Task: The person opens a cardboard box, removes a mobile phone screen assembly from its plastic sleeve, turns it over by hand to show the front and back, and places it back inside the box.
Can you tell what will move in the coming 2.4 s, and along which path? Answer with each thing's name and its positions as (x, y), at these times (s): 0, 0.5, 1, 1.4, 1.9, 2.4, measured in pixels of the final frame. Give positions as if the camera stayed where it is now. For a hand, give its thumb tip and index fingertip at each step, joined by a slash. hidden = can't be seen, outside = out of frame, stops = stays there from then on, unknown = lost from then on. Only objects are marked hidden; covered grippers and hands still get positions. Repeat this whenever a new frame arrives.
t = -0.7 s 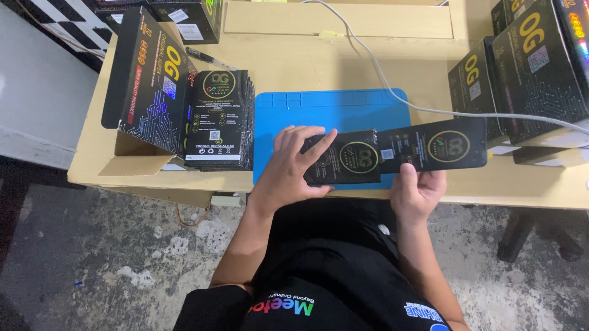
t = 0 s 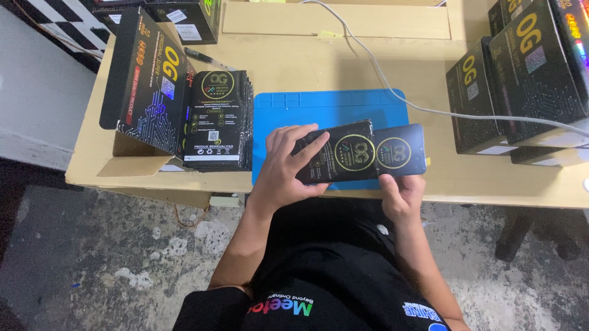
black OG-printed plastic sleeve: (335, 154) (337, 161) (334, 159) (337, 157) (372, 145) (428, 149)
left hand: (328, 183)/(330, 134) (329, 191)/(337, 139) (331, 192)/(333, 138) (339, 191)/(325, 129) (367, 176)/(341, 113) (353, 184)/(363, 159)
right hand: (385, 175)/(382, 162) (384, 183)/(379, 144) (370, 190)/(367, 156) (364, 198)/(379, 143) (368, 188)/(364, 163) (453, 177)/(457, 136)

